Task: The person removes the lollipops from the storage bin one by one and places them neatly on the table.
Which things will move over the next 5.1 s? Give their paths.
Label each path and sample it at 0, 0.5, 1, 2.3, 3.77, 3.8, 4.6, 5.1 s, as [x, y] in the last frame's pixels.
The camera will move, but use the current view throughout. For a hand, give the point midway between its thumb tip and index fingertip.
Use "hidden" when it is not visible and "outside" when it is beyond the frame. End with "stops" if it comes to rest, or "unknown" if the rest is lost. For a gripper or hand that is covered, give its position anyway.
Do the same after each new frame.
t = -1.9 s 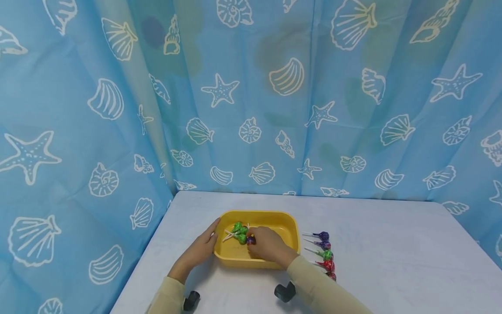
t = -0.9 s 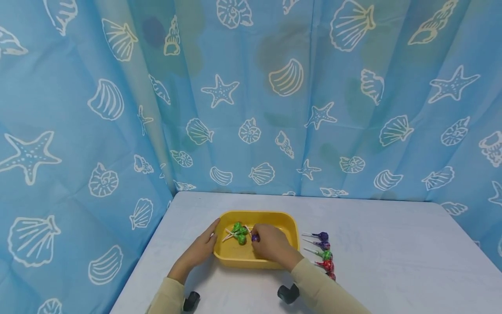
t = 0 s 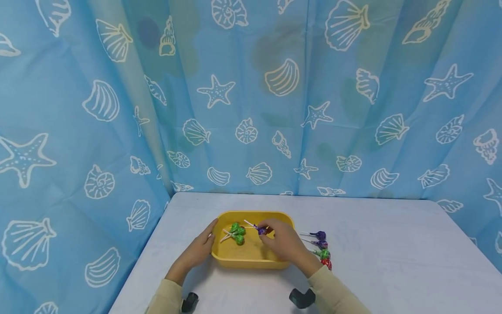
purple lollipop: [260, 230] [269, 230] [281, 231] [333, 232] [344, 243] stops
right hand: [262, 229] [271, 229] [282, 228] [332, 229] [343, 235] [343, 234] [315, 227] [302, 223]

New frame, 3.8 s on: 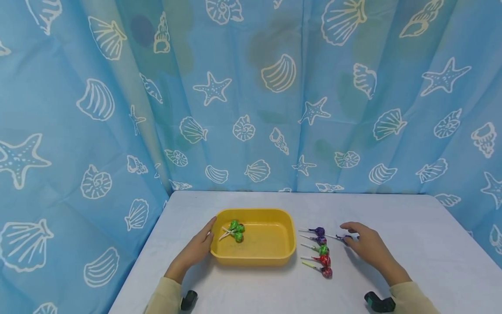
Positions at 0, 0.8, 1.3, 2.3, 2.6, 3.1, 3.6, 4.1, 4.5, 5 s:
right hand: [342, 230] [314, 223] [301, 220] [273, 223] [266, 225] [250, 231] [242, 234] stops

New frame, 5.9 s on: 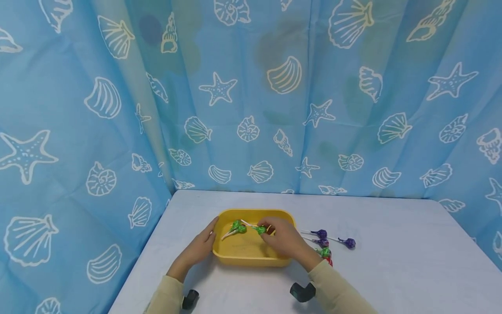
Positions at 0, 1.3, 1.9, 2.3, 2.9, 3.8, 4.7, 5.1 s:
green lollipop: [260, 229] [310, 232] [330, 240] [337, 246] [352, 254] stops
right hand: [263, 229] [310, 230] [331, 238] [337, 244] [350, 252] [350, 248] [311, 231] [298, 228]

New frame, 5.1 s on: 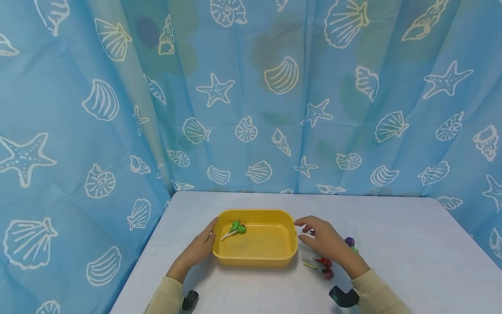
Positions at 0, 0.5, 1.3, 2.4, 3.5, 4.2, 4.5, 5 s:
green lollipop: [241, 229] [241, 229] [241, 229] [241, 231] [253, 229] [266, 229] [272, 229] [288, 230]
right hand: [298, 227] [276, 226] [253, 225] [246, 229] [258, 228] [271, 227] [276, 227] [292, 228]

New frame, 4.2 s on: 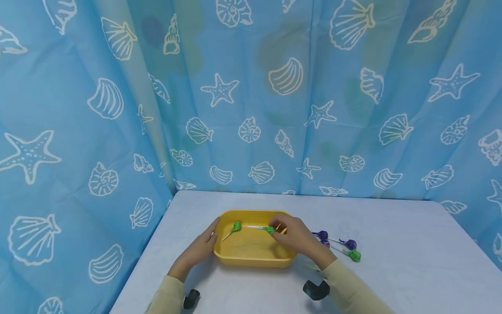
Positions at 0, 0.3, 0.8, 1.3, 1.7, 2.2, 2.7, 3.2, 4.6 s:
green lollipop: [268, 229] [274, 230] [290, 231] [308, 238] [325, 243] [344, 254] [353, 265] [354, 267] [356, 268]
right hand: [273, 228] [278, 228] [294, 229] [311, 235] [326, 239] [344, 250] [354, 261] [357, 262] [295, 230]

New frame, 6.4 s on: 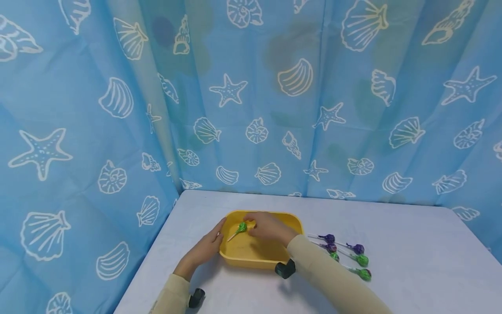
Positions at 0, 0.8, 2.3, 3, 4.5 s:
green lollipop: [242, 228] [244, 234] [262, 229] [276, 231] [311, 240]
right hand: [250, 224] [250, 230] [265, 229] [278, 229] [312, 236]

